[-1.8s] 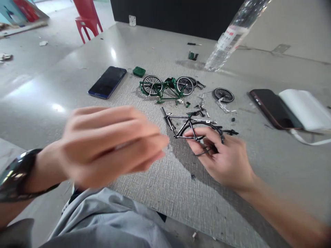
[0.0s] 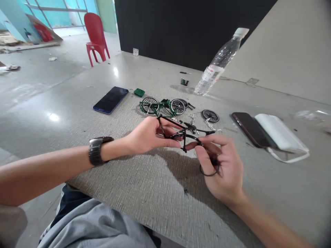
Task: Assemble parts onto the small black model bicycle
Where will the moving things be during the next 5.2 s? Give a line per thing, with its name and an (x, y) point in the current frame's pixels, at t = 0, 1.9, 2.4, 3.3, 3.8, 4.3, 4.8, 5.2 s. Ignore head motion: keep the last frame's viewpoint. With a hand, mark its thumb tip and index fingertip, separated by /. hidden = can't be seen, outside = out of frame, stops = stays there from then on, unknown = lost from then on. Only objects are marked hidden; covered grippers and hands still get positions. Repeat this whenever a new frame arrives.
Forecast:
black model bicycle frame: (176, 132) hidden (162, 135) (163, 142) (163, 144) (166, 149) (163, 139) (173, 131)
small black bicycle part with cable loop: (211, 165) (194, 148) (197, 154) (199, 153) (199, 155) (199, 151) (202, 155) (210, 153)
right hand: (196, 146)/(200, 141) (182, 135)/(187, 138) (182, 141)/(183, 139) (179, 143)/(180, 145) (178, 144)/(181, 145) (179, 139)/(183, 125) (183, 139)/(187, 138) (194, 134)/(195, 132)

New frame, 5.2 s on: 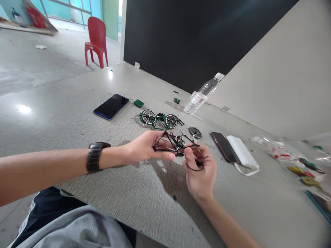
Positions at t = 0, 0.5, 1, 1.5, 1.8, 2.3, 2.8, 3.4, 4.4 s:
black model bicycle frame: (170, 143) (167, 139) (165, 144) (167, 146) (167, 146) (163, 150) (150, 126) (151, 127) (153, 130)
small black bicycle part with cable loop: (197, 164) (192, 161) (192, 162) (192, 162) (192, 163) (188, 165) (192, 148) hidden hidden
left hand: (178, 159)/(183, 147) (178, 146)/(172, 142) (178, 147)/(170, 147) (174, 147)/(178, 139) (174, 151)/(178, 145) (174, 144)/(169, 144) (159, 119)/(154, 121) (159, 122)/(154, 123) (160, 123)/(155, 126)
right hand: (185, 148)/(185, 146) (182, 145)/(183, 145) (181, 147)/(181, 146) (180, 147)/(179, 147) (181, 146)/(181, 149) (178, 151)/(178, 148) (186, 143)/(185, 137) (189, 143)/(183, 137) (176, 147)/(171, 146)

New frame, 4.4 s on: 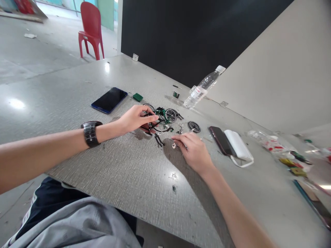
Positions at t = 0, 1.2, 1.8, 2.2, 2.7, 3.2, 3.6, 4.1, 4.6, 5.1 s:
black model bicycle frame: (154, 124) (154, 124) (156, 126) (156, 126) (155, 127) (156, 132) (155, 133) (155, 134) (154, 132) (155, 132)
left hand: (160, 117)/(155, 119) (161, 119)/(156, 121) (161, 120)/(156, 122) (161, 120)/(156, 122) (161, 122)/(156, 123) (162, 127)/(157, 128) (161, 128)/(157, 129) (160, 128)/(153, 132) (156, 126)/(146, 129) (156, 125)/(148, 129)
right hand: (175, 140)/(171, 140) (171, 140)/(167, 137) (171, 142)/(165, 138) (170, 142)/(164, 138) (171, 142)/(164, 139) (180, 134)/(174, 134) (163, 123)/(159, 124) (161, 124)/(157, 127) (163, 122)/(153, 118) (159, 119)/(149, 115)

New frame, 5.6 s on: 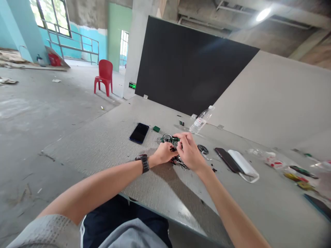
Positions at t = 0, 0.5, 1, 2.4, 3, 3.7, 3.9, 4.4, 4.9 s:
black model bicycle frame: (176, 156) (177, 156) hidden (174, 152) (175, 150) (174, 146) (174, 145) (175, 141) (169, 137)
right hand: (180, 143)/(174, 136) (184, 140)/(184, 140) (179, 144)/(177, 136) (180, 144)/(178, 144) (187, 140)/(186, 141) (179, 144)/(176, 144) (180, 143)/(177, 147) (184, 140)/(180, 141) (192, 148)/(192, 148)

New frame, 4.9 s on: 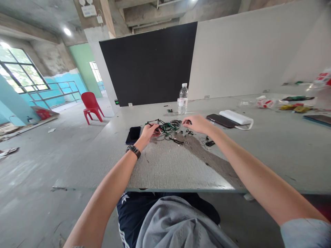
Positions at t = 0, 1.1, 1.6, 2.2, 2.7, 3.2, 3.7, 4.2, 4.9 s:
black model bicycle frame: (157, 126) (163, 128) (165, 129) (167, 129) (168, 129) (168, 130) (168, 130) (167, 130) (165, 132)
left hand: (160, 124)/(160, 127) (165, 127)/(167, 130) (166, 128)/(167, 131) (168, 129)/(169, 133) (169, 130)/(170, 134) (169, 130)/(170, 134) (169, 130)/(168, 136) (171, 128)/(171, 135) (169, 126)/(169, 132)
right hand: (181, 125)/(182, 126) (173, 122)/(171, 122) (171, 124)/(171, 124) (172, 124)/(173, 128) (172, 123)/(176, 129) (171, 123)/(177, 130) (170, 124)/(175, 130) (168, 125)/(173, 132) (165, 129)/(167, 128)

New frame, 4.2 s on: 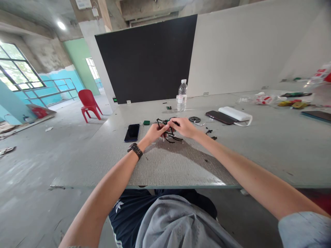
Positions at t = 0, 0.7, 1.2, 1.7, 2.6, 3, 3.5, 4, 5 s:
black model bicycle frame: (166, 127) (164, 129) (163, 130) (164, 130) (164, 130) (164, 130) (164, 131) (165, 132) (166, 134)
left hand: (171, 125)/(170, 132) (168, 123)/(168, 129) (165, 121)/(166, 127) (166, 122)/(166, 129) (166, 124)/(166, 130) (166, 123)/(166, 130) (166, 124)/(166, 130) (165, 127)/(162, 134) (167, 129)/(164, 135)
right hand: (167, 122)/(172, 129) (165, 126)/(166, 125) (180, 133)/(182, 131) (171, 116)/(169, 119) (167, 122)/(167, 123) (168, 120)/(167, 121) (167, 122)/(166, 123) (166, 123)/(165, 123) (165, 124)/(164, 124)

